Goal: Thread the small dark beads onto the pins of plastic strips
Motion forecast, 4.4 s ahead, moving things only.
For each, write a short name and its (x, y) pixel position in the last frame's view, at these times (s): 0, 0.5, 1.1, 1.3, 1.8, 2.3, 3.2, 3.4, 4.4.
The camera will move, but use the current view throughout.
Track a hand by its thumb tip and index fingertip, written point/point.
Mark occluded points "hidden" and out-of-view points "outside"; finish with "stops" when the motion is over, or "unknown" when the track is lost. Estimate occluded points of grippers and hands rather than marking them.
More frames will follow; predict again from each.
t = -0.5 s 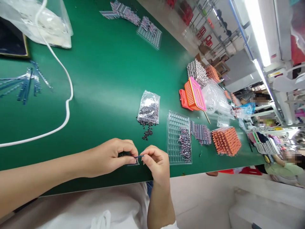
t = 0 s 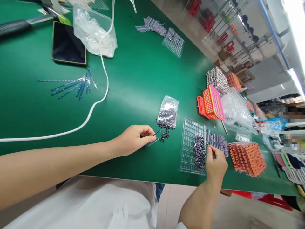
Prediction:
bunch of thin pinned strips: (154, 139) (153, 138) (153, 138) (153, 139) (153, 139) (153, 139) (158, 152) stops
left hand: (158, 138)/(154, 141) (157, 137)/(154, 139) (157, 137)/(155, 139) (157, 137)/(155, 140) (156, 137)/(155, 139) (156, 138)/(155, 140) (159, 153)/(158, 154) (159, 153)/(158, 154) (159, 149)/(159, 149)
right hand: (209, 148)/(207, 147) (165, 148)/(162, 142) (161, 150)/(156, 144) (161, 150)/(156, 145) (158, 150)/(156, 146) (156, 148)/(155, 147) (166, 150)/(166, 148) (165, 150)/(166, 148) (163, 150)/(164, 148)

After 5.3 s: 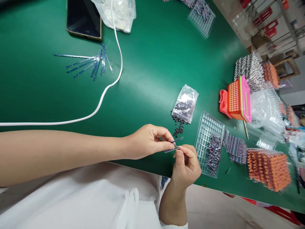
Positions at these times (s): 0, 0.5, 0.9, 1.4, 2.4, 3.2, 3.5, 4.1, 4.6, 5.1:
bunch of thin pinned strips: (172, 146) (171, 147) (169, 148) (167, 152) (167, 151) (166, 155) (165, 156) stops
left hand: (175, 148)/(173, 148) (174, 147)/(173, 147) (173, 148)/(172, 149) (173, 149)/(170, 151) (174, 147)/(169, 150) (173, 153)/(169, 155) (172, 154)/(167, 158) (170, 153)/(166, 157) (168, 153)/(165, 160) (170, 152)/(166, 157)
right hand: (179, 150)/(178, 150) (178, 150)/(178, 150) (177, 150)/(176, 150) (175, 151)/(175, 151) (176, 150)/(174, 150) (174, 156)/(174, 155) (172, 156)/(173, 154) (170, 155)/(173, 153) (169, 157)/(171, 155) (171, 154)/(172, 153)

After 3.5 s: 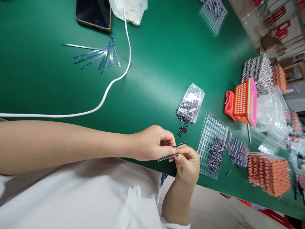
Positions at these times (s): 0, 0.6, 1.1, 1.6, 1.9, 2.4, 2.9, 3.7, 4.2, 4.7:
bunch of thin pinned strips: (170, 155) (168, 154) (167, 155) (168, 155) (172, 147) (172, 151) (173, 141) (173, 136) stops
single beaded strip: hidden hidden hidden hidden hidden (180, 149) (227, 155) hidden hidden hidden
left hand: (177, 153)/(172, 156) (174, 152)/(170, 156) (173, 152)/(169, 159) (175, 151)/(170, 155) (176, 148)/(175, 147) (176, 149)/(173, 155) (180, 139)/(172, 141) (179, 134)/(173, 136) stops
right hand: (176, 155)/(177, 153) (175, 154)/(177, 152) (173, 156)/(174, 153) (175, 153)/(175, 152) (179, 149)/(178, 148) (180, 151)/(177, 150) (231, 159)/(228, 155) (181, 142)/(178, 134) (181, 144)/(178, 136) (179, 143)/(178, 137)

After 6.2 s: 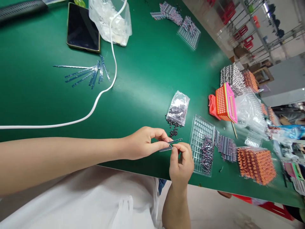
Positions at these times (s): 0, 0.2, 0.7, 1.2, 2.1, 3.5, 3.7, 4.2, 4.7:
bunch of thin pinned strips: (168, 146) (169, 149) (169, 149) (169, 149) (167, 148) (166, 149) (165, 150) (164, 152) (162, 154)
left hand: (169, 145)/(169, 147) (170, 148)/(169, 151) (170, 148)/(170, 150) (170, 148)/(170, 151) (170, 144)/(168, 146) (170, 148)/(168, 149) (169, 148)/(169, 147) (168, 149)/(165, 153) (168, 150)/(164, 155)
right hand: (175, 149)/(173, 148) (175, 148)/(174, 147) (174, 149)/(176, 146) (173, 148)/(175, 145) (174, 151)/(173, 150) (173, 151)/(173, 151) (173, 150)/(173, 150) (170, 152)/(170, 152) (169, 152)/(169, 152)

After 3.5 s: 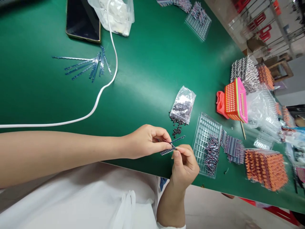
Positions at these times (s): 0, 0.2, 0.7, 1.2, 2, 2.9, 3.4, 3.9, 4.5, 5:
bunch of thin pinned strips: (168, 148) (167, 150) (166, 151) (164, 153) (165, 151) (164, 153) (163, 153) (162, 155) (161, 156) (165, 150)
left hand: (172, 148)/(170, 148) (172, 148)/(172, 147) (170, 149)/(167, 152) (170, 149)/(166, 155) (170, 148)/(168, 152) (170, 150)/(165, 154) (167, 150)/(164, 155) (166, 151)/(162, 157) (166, 152)/(163, 159) (171, 146)/(167, 150)
right hand: (175, 150)/(176, 150) (175, 150)/(175, 150) (173, 152)/(172, 151) (171, 151)/(171, 151) (173, 150)/(171, 150) (171, 151)/(171, 150) (169, 153)/(170, 152) (168, 154)/(170, 152) (167, 155)/(168, 153) (172, 150)/(173, 149)

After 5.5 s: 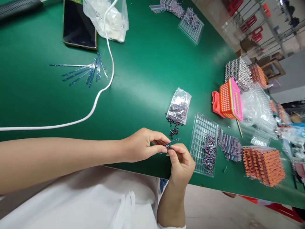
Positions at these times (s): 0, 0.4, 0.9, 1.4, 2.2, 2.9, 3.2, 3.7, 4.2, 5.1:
bunch of thin pinned strips: (165, 148) (164, 151) (164, 147) (162, 140) (162, 139) (162, 137) (162, 137) (162, 137) (162, 137) (162, 140)
single beaded strip: hidden (168, 149) (179, 150) (215, 145) hidden hidden hidden hidden hidden hidden
left hand: (166, 149)/(170, 148) (166, 149)/(164, 154) (168, 146)/(162, 151) (168, 139)/(163, 142) (167, 138)/(164, 140) (167, 135)/(163, 138) (167, 136)/(163, 138) (166, 136)/(163, 138) (166, 136)/(163, 138) (166, 139)/(165, 141)
right hand: (170, 151)/(171, 148) (169, 153)/(169, 151) (187, 154)/(185, 152) (218, 146)/(217, 143) (181, 145)/(172, 133) (177, 149)/(173, 143) (174, 148)/(170, 142) (174, 147)/(169, 141) (173, 148)/(170, 141) (172, 144)/(169, 145)

